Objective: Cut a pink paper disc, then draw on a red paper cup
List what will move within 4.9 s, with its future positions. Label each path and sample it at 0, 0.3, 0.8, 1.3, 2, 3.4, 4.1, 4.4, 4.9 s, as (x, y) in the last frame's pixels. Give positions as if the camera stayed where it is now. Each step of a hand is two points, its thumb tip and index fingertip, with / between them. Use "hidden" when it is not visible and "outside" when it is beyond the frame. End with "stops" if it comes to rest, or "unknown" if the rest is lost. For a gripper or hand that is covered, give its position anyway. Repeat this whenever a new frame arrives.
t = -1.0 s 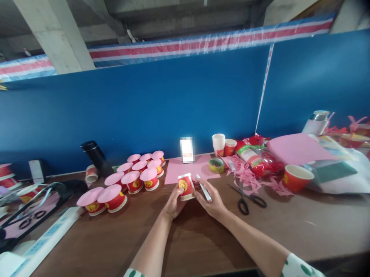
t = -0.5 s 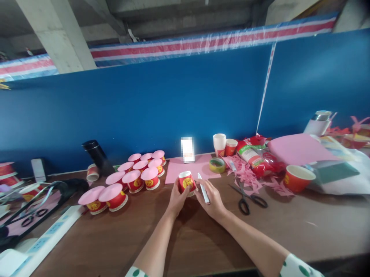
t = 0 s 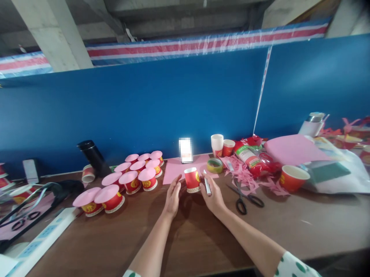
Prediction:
left hand: (180, 184)/(181, 175) (185, 185)/(183, 177) (188, 186)/(190, 178) (188, 187)/(189, 178) (190, 189)/(189, 178) stops
right hand: (203, 185)/(202, 174) (202, 185)/(199, 177) (202, 186)/(198, 177) (197, 189)/(198, 176) stops

